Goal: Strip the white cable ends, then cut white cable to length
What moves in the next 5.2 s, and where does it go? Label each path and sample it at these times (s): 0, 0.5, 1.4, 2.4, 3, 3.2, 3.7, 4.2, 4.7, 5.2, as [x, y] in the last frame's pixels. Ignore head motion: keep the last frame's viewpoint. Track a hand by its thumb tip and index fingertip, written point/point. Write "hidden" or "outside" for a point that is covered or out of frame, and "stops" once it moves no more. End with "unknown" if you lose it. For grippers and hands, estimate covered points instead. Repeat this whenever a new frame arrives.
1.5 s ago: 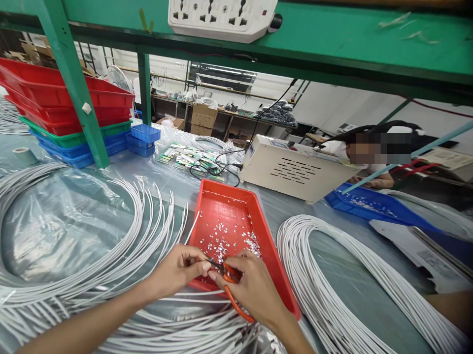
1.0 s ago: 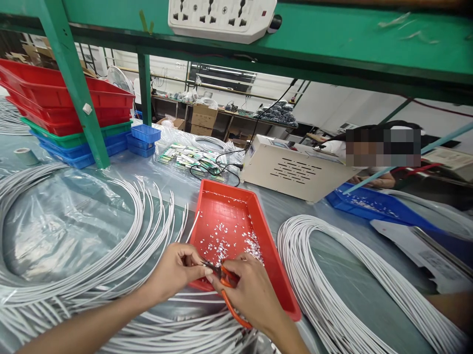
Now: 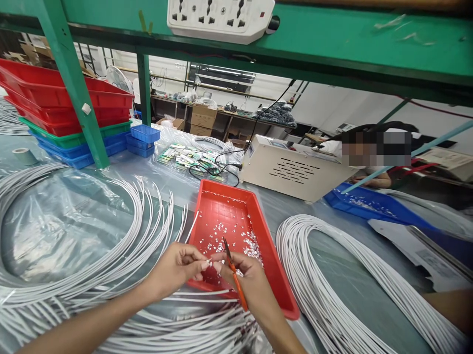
orange-handled scissors: [234, 273] [231, 274] [230, 271] [231, 268] [240, 252] [240, 252] [229, 277] [227, 277] [231, 264] [243, 254]
right hand: [212, 264]/[212, 263] [207, 268]/[210, 263] [212, 265]/[215, 269] [213, 262]/[214, 267] [230, 242]/[238, 255] [232, 243]/[238, 254] [212, 261]/[207, 263] [217, 266]/[215, 273] [226, 257]/[223, 258] [233, 242]/[244, 258]

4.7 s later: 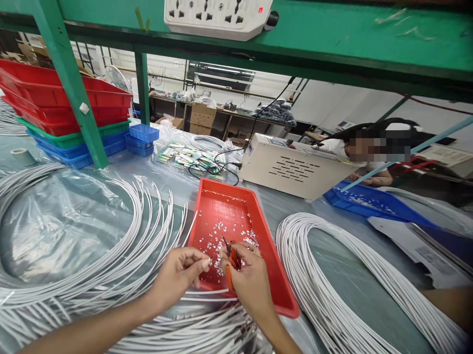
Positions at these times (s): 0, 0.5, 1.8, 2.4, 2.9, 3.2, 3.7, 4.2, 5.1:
orange-handled scissors: [231, 263] [243, 252] [240, 254] [248, 260] [248, 259] [277, 254] [275, 259] [320, 263] [281, 264]
single white cable: [206, 261] [208, 264] [198, 235] [219, 264] [220, 269] [219, 302] hidden hidden hidden
small bunch of white cables: [175, 238] [175, 238] [175, 238] [175, 238] [175, 238] [175, 238] [175, 238] [175, 238] [177, 228]
left hand: [212, 260]/[211, 267] [214, 267]/[216, 274] [196, 244]/[201, 242] [216, 268]/[215, 283] [219, 273]/[218, 286] [224, 319]/[223, 326] [227, 330]/[223, 329] [174, 264]/[176, 241] [183, 227]/[184, 214]
right hand: [226, 256]/[222, 257] [232, 240]/[244, 257] [227, 242]/[226, 248] [229, 254]/[230, 255] [228, 254]/[234, 258] [263, 237]/[258, 246] [257, 239]/[259, 259] [298, 240]/[299, 264] [258, 247]/[259, 260]

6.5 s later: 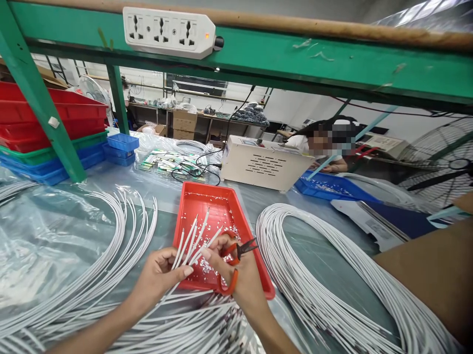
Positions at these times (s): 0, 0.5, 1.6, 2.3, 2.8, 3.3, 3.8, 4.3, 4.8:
orange-handled scissors: [232, 258] [231, 259] [216, 251] [205, 266] [203, 272] [205, 275] stops
small bunch of white cables: [184, 259] [180, 256] [165, 248] [162, 246] [165, 247] [167, 249] [166, 251] [161, 256] [164, 259]
left hand: [193, 268]/[191, 266] [191, 263]/[183, 263] [180, 245]/[183, 249] [177, 244]/[178, 252] [179, 250]/[176, 262] [181, 253]/[178, 266] [183, 258]/[179, 268] [185, 261]/[180, 268] [181, 258]/[182, 268]
right hand: [203, 250]/[211, 252] [203, 249]/[202, 241] [213, 252]/[225, 265] [192, 257]/[205, 262] [185, 266]/[209, 273] [187, 271]/[213, 275] [189, 273]/[217, 279] stops

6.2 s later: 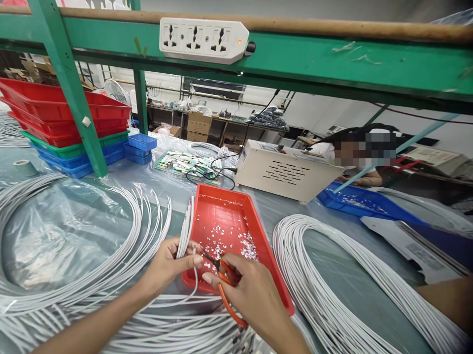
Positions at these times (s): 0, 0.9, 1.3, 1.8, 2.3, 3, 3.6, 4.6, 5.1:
orange-handled scissors: [225, 278] [228, 273] [227, 269] [228, 269] [227, 268] [225, 274] [241, 247] [251, 255] [258, 261]
small bunch of white cables: [183, 248] [188, 255] [190, 258] [189, 256] [192, 259] [199, 274] [190, 262] [200, 252] [206, 255]
left hand: [204, 259]/[198, 254] [209, 271]/[203, 280] [210, 271]/[206, 284] [208, 266]/[207, 280] [211, 269]/[210, 286] [209, 284]/[213, 306] [210, 278]/[205, 282] [208, 256]/[204, 269] [216, 261]/[209, 271]
right hand: [210, 271]/[235, 283] [204, 266]/[205, 268] [207, 264]/[210, 267] [205, 260]/[208, 262] [207, 263]/[212, 266] [202, 274]/[209, 274] [230, 239]/[241, 255] unknown

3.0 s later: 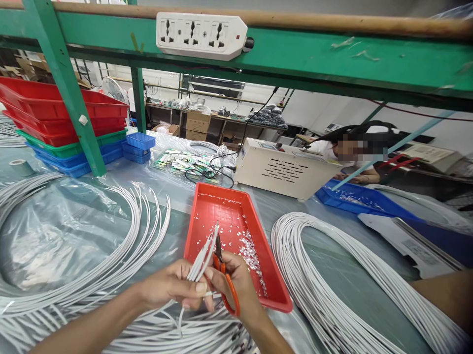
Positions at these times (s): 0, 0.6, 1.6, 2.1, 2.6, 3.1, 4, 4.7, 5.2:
orange-handled scissors: [223, 272] [239, 245] [249, 253] [256, 258] [241, 259] [236, 260] [233, 268] [233, 272] [235, 273]
small bunch of white cables: [197, 272] [188, 260] [199, 250] [205, 253] [198, 247] [188, 241] [194, 246] [189, 248] [193, 252]
left hand: [207, 282]/[211, 304] [208, 276]/[204, 280] [207, 255]/[202, 267] [215, 259]/[208, 270] [224, 250]/[219, 245] [208, 236]/[205, 248] [214, 248]/[210, 264] [215, 255]/[208, 262] [214, 252]/[210, 266]
right hand: [200, 272]/[207, 273] [229, 237]/[240, 253] unknown

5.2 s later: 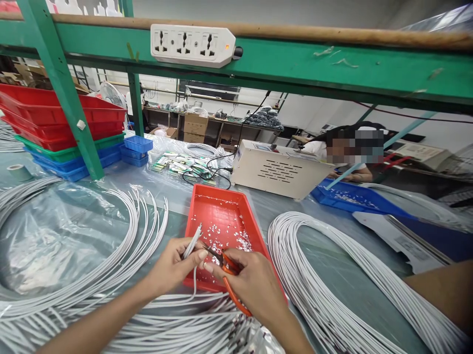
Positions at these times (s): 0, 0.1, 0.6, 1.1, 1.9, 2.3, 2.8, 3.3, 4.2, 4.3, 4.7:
orange-handled scissors: [229, 271] [229, 271] [225, 273] [233, 262] [236, 263] [236, 261] [234, 262] [229, 267] [230, 273] stops
small bunch of white cables: [188, 251] [187, 249] [185, 247] [192, 251] [197, 257] [196, 257] [190, 246] [191, 247] [188, 246] [186, 248] [190, 248]
left hand: [208, 251]/[205, 265] [210, 252]/[205, 262] [209, 252]/[203, 260] [214, 255]/[212, 265] [219, 266]/[217, 272] [217, 261]/[213, 270] [205, 245]/[208, 256] [205, 247]/[211, 261] [210, 256]/[203, 263] [209, 255]/[203, 263] [207, 251]/[210, 263]
right hand: [209, 263]/[241, 276] [209, 265]/[241, 276] [209, 267]/[236, 278] [210, 255]/[212, 255] [215, 260]/[219, 261] [212, 257]/[219, 260] [218, 250]/[227, 257] [213, 256]/[234, 274] [213, 260]/[232, 278] [212, 260]/[232, 278] [214, 259]/[236, 277]

